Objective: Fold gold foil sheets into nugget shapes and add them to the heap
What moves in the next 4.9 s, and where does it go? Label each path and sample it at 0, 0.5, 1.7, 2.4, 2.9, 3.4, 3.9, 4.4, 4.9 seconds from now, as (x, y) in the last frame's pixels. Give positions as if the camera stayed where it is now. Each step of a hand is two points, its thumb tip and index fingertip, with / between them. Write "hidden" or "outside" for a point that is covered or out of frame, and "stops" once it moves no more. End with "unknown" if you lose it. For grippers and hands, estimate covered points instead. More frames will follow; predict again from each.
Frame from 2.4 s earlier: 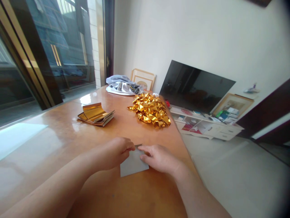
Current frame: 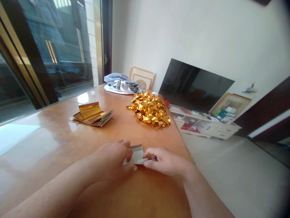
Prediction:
gold foil sheet with silver back: (136, 156) (136, 152) (134, 152) (134, 152) (134, 152) (135, 152) (135, 151) (131, 153) (129, 153)
left hand: (136, 168)/(129, 165) (136, 150)/(128, 157) (130, 152)/(130, 156) (129, 152)/(132, 154) (128, 152)/(132, 153) (129, 152)/(132, 156) (131, 151)/(132, 156) (123, 152)/(125, 150) (116, 153)/(118, 154)
right hand: (146, 166)/(143, 164) (143, 154)/(142, 159) (133, 172)/(134, 157) (133, 170)/(135, 154) (133, 169)/(134, 153) (135, 168)/(135, 157) (135, 169)/(136, 152) (134, 169)/(136, 154) (127, 170)/(130, 155)

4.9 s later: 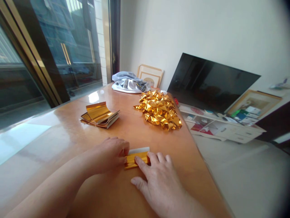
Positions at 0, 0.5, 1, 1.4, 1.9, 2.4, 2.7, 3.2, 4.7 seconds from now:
gold foil sheet with silver back: (136, 159) (136, 157) (136, 157) (136, 158) (142, 157) stops
left hand: (123, 158)/(124, 159) (122, 157)/(124, 158) (124, 154)/(123, 158) (122, 155)/(127, 155) (135, 159)/(137, 164) (134, 159)/(136, 164) (136, 159)/(136, 164) (135, 160)/(136, 161) (135, 165)/(139, 164)
right hand: (134, 179)/(137, 160) (134, 180)/(136, 159) (134, 180)/(136, 159) (133, 181)/(136, 159) (134, 182)/(136, 158) (135, 182)/(137, 157) (135, 182)/(137, 157) (138, 185)/(140, 159) (144, 188)/(148, 157)

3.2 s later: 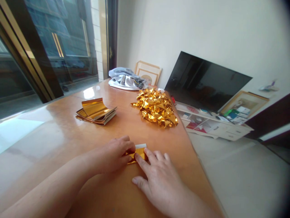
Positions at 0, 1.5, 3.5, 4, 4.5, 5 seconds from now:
left hand: (132, 156)/(133, 157) (132, 160)/(136, 160) (126, 160)/(131, 162) (128, 156)/(135, 158) (130, 153)/(132, 157) (128, 151)/(132, 144)
right hand: (134, 179)/(137, 155) (141, 181)/(144, 153) (134, 181)/(130, 168) (133, 185)/(123, 168) (152, 155)/(147, 152) (146, 151)/(145, 146)

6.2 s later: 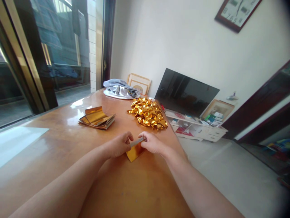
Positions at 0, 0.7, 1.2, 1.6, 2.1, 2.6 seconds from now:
gold foil sheet with silver back: (135, 150) (132, 149) (132, 146) (133, 144) (130, 147) (130, 148)
left hand: (131, 148)/(133, 143) (134, 146)/(132, 140) (129, 146)/(130, 137) (129, 149)/(130, 145) (121, 153)/(125, 155) (124, 154)/(125, 155)
right hand: (143, 145)/(139, 139) (136, 153)/(133, 153) (134, 160)/(132, 150) (133, 157)/(130, 154) (134, 157)/(130, 154) (133, 157)/(132, 157)

